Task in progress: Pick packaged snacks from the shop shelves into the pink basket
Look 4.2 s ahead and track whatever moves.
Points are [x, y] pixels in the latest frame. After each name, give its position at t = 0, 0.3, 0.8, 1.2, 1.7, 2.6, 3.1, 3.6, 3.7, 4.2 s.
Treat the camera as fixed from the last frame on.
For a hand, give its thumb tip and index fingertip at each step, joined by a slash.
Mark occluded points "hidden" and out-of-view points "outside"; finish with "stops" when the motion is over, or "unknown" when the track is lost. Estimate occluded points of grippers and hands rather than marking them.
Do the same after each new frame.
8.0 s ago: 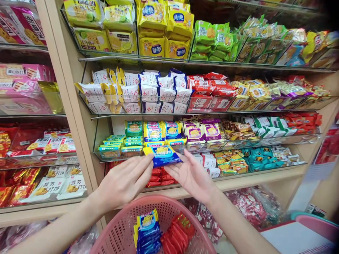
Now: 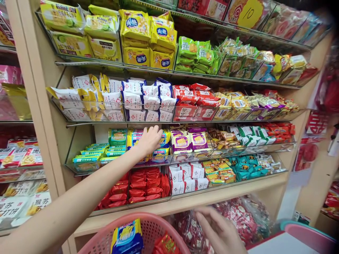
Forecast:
blue and yellow cracker packet: [164, 138] [164, 138] [159, 135] [150, 131] [157, 136] [161, 146] [164, 148] [162, 150] [161, 152] hidden
left hand: [159, 143]/[161, 134] [160, 139]/[161, 134] [159, 137]/[159, 132] [151, 131]/[146, 127] [157, 138]/[151, 135] [161, 151]/[162, 145] [159, 154]/[165, 148] [161, 151]/[163, 149] [162, 151]/[163, 150] [163, 161]/[164, 151]

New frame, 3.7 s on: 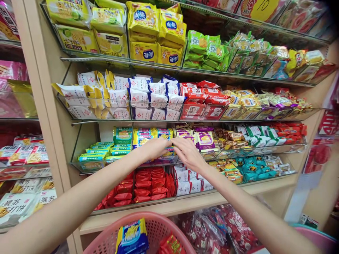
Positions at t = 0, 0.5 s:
left hand: [168, 150]/[168, 150] [169, 161]/[170, 151]
right hand: [174, 149]/[169, 140] [169, 164]/[167, 148]

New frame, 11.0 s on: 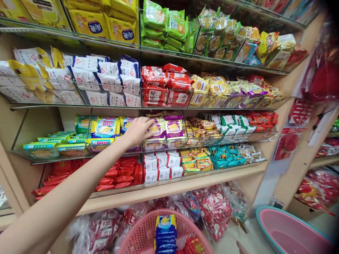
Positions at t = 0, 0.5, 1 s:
left hand: [154, 133]/[154, 122] [164, 117]/[162, 119] [163, 117]/[162, 119]

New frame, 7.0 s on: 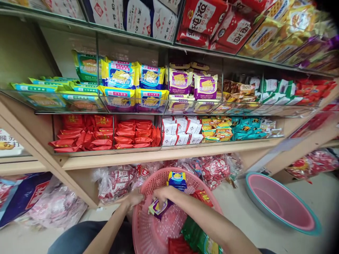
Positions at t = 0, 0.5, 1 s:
left hand: [146, 200]/[150, 194] [145, 200]/[150, 194] [142, 211]/[139, 200]

